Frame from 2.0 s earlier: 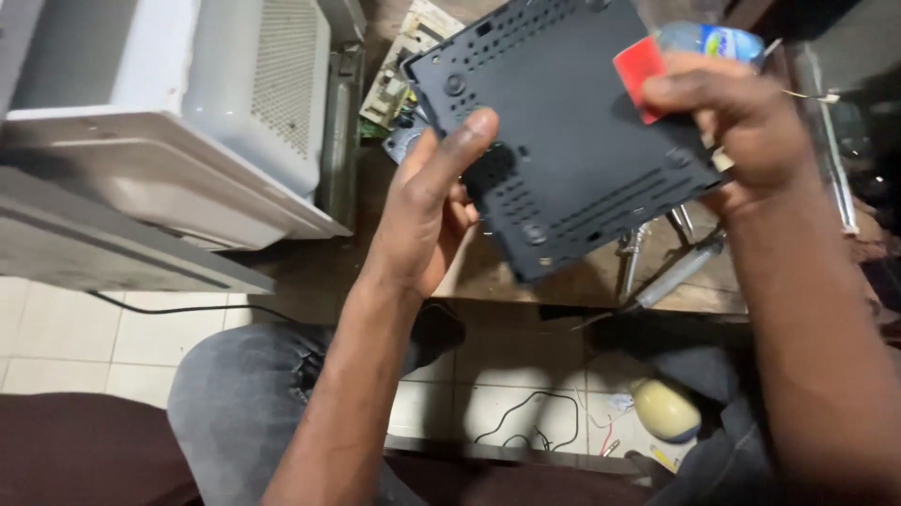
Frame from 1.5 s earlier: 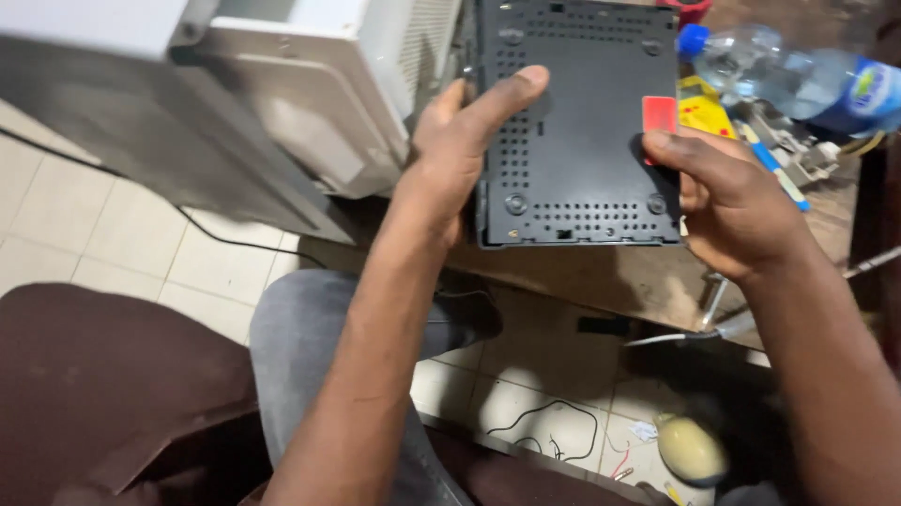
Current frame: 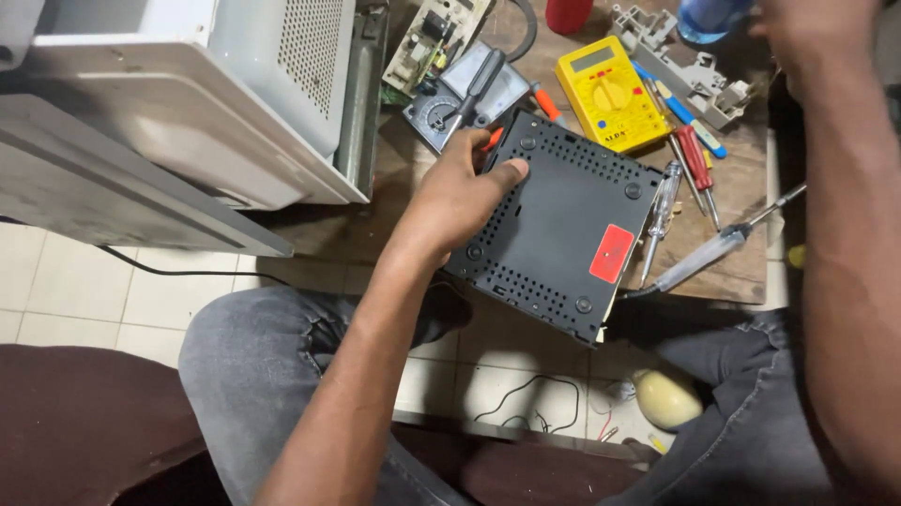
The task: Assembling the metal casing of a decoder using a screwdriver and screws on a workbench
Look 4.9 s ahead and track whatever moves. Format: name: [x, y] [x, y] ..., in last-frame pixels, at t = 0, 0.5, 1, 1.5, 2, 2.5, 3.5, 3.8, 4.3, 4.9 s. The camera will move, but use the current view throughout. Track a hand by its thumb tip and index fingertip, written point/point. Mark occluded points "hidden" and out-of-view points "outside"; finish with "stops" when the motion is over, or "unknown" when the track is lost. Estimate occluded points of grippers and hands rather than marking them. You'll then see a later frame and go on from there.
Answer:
clear-handled tester screwdriver: [662, 211] [662, 211] [662, 211] [662, 211] [662, 211] [662, 211] outside outside outside [866, 65]
grey soldering iron: [707, 254] [707, 254] [707, 254] [707, 254] [707, 254] [707, 254] [723, 253] [703, 188] [724, 213] [726, 251]
left hand: [521, 156]/[491, 136] [522, 166]/[495, 148] [526, 169]/[490, 149] [641, 282]/[601, 187] [621, 289]/[600, 196] [623, 285]/[602, 194] [682, 280]/[685, 279] [686, 239]/[677, 224] [700, 250]/[688, 250] [684, 282]/[684, 282]

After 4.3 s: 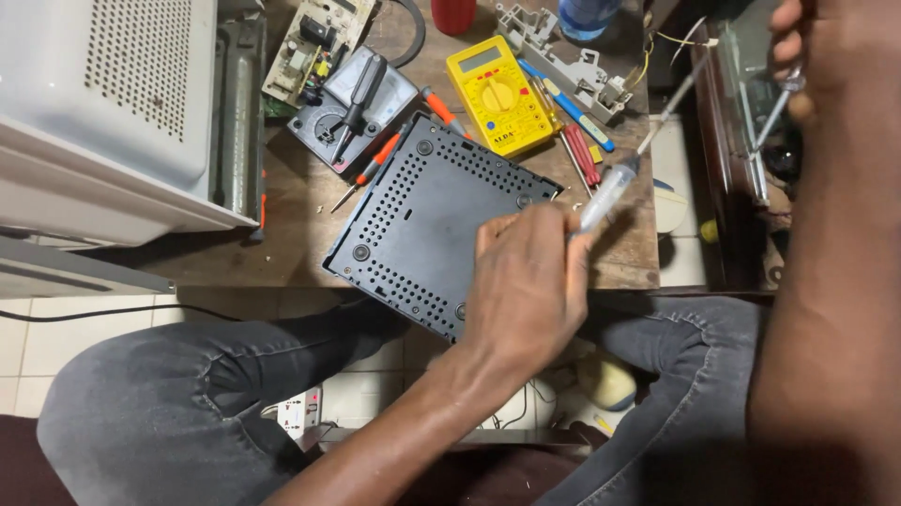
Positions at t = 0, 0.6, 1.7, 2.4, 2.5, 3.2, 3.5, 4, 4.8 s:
clear-handled tester screwdriver: [786, 91] [708, 47] [442, 38] [416, 41] [393, 45] [405, 52] [392, 46] [421, 27] [391, 47]
grey soldering iron: [607, 197] [615, 233] [590, 253] stops
left hand: [582, 236]/[572, 237] [578, 268]/[578, 267] [536, 227]/[481, 166] [537, 230]/[482, 166] [536, 230]/[482, 171] [542, 233]/[483, 172] [538, 235]/[481, 170] [537, 237]/[483, 168] [533, 227]/[476, 160]
right hand: outside/[783, 5] outside/[712, 9] [437, 31]/[460, 50] [403, 45]/[484, 68] [384, 55]/[455, 69] [390, 72]/[467, 77] [389, 88]/[437, 77] [407, 80]/[435, 48] [410, 92]/[420, 69]

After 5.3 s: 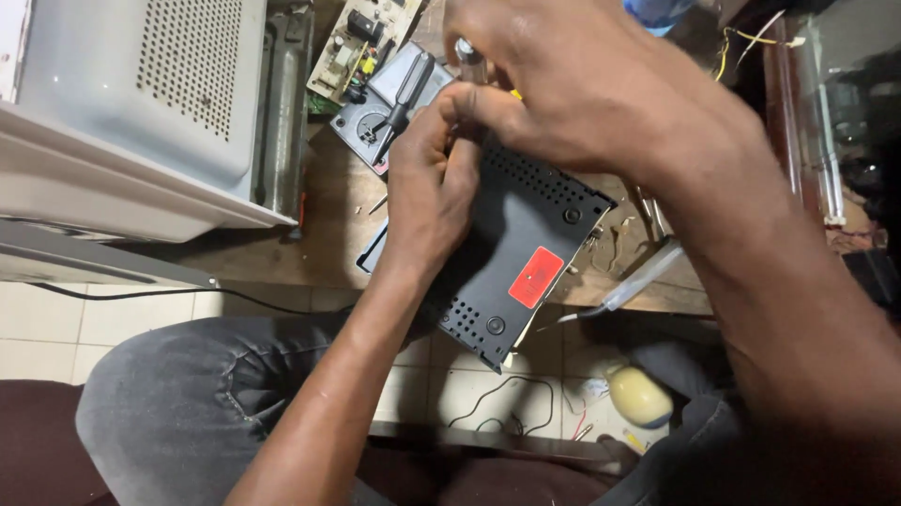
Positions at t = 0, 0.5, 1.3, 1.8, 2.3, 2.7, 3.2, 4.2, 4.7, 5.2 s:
clear-handled tester screwdriver: [472, 67] [465, 39] [493, 48] [479, 38] [456, 63] [474, 39] [450, 56] [443, 58] [409, 62] [358, 67]
left hand: [468, 124]/[481, 125] [470, 102]/[467, 142] [484, 99]/[496, 72] [483, 99]/[475, 73] [474, 117]/[469, 90] [473, 101]/[476, 70] [478, 101]/[466, 86] [478, 106]/[450, 98] [455, 88]/[432, 92] [412, 75]/[393, 78]
right hand: [449, 97]/[483, 76] [441, 61]/[514, 51] [485, 70]/[489, 70] [469, 69]/[477, 64] [441, 101]/[423, 63] [477, 62]/[448, 40] [476, 80]/[436, 46] [442, 94]/[451, 66] [457, 90]/[458, 67] [482, 118]/[498, 126]

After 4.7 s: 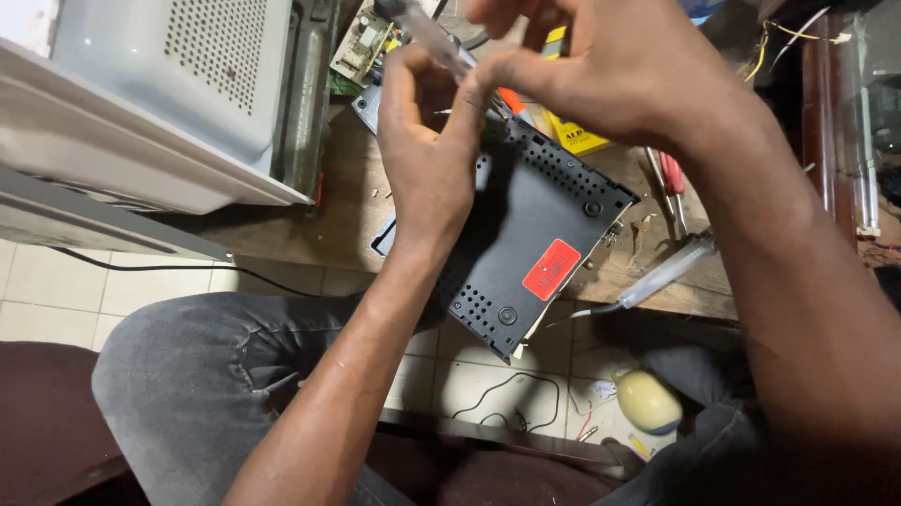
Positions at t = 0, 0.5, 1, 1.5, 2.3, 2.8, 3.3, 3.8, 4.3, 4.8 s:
clear-handled tester screwdriver: [439, 45] [387, 49] [388, 49] [419, 46] [502, 43] [584, 66] [596, 62] [596, 63] [604, 71] [606, 72]
left hand: [484, 73]/[460, 76] [442, 58]/[421, 62] [438, 57]/[424, 66] [473, 64]/[450, 72] [540, 96]/[528, 60] [571, 144]/[584, 122] [574, 136]/[577, 119] [577, 135]/[579, 133] [574, 135]/[585, 135] [576, 136]/[584, 138]
right hand: [486, 76]/[488, 53] [508, 108]/[524, 117] [531, 103]/[520, 104] [680, 150]/[687, 167] [665, 124]/[662, 126] [552, 95]/[589, 87] [559, 84]/[610, 87] [567, 83]/[632, 93] [573, 82]/[643, 87] [577, 80]/[620, 80]

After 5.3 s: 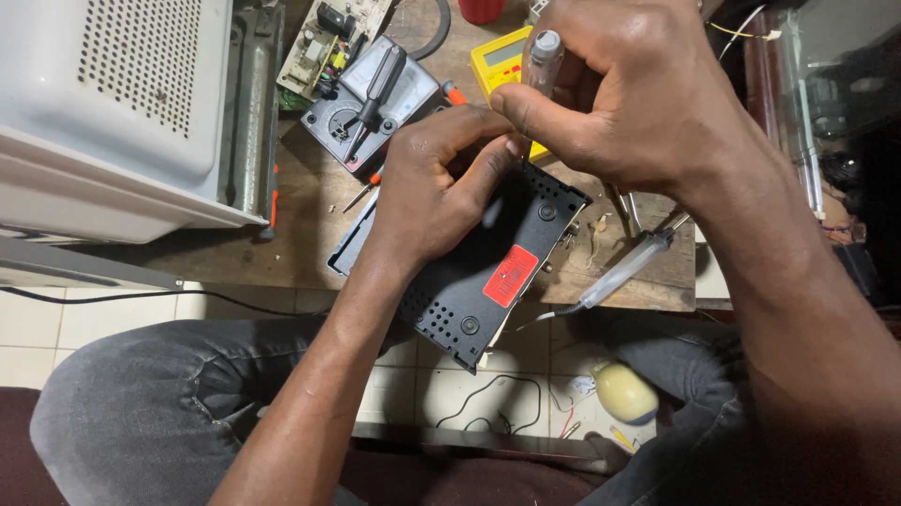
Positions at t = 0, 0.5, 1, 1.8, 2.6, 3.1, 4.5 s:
clear-handled tester screwdriver: [539, 76] [531, 81] [540, 91] [547, 93] [542, 68] [544, 79] [554, 82]
left hand: [515, 141]/[524, 144] [515, 143]/[529, 123] [529, 147]/[552, 130] [536, 150]/[539, 121] [528, 143]/[535, 144] [528, 140]/[542, 126] [537, 141]/[557, 127]
right hand: [515, 86]/[578, 93] [494, 111]/[566, 82] [504, 139]/[556, 96] [538, 129]/[536, 101] [512, 97]/[574, 76] [519, 105]/[552, 75] [527, 97]/[592, 88]

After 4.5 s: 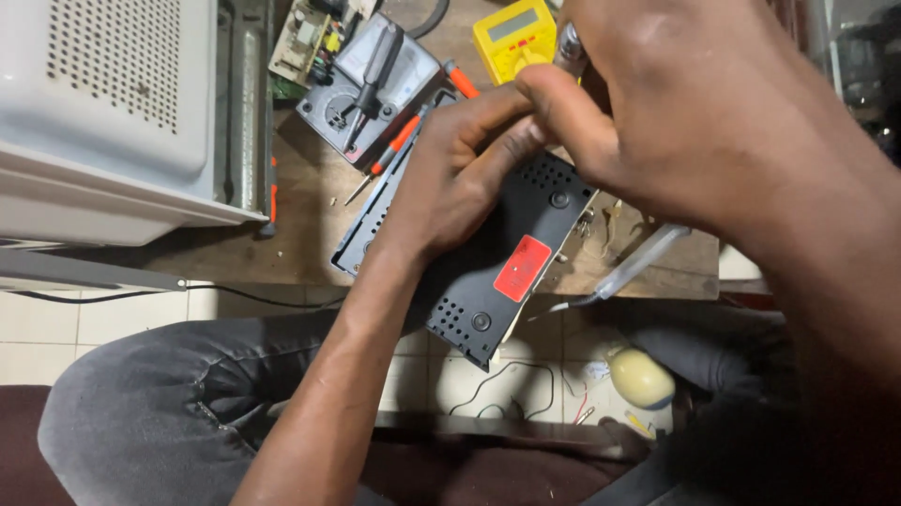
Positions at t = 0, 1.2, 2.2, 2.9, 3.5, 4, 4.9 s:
left hand: [550, 124]/[572, 107] [546, 125]/[571, 101] [541, 119]/[561, 119] [542, 126]/[565, 113] [544, 126]/[562, 98] [545, 124]/[559, 96] [542, 122]/[558, 92]
right hand: [538, 74]/[610, 61] [540, 75]/[614, 66] [537, 68]/[632, 62] [533, 97]/[594, 74] [549, 84]/[561, 57] stops

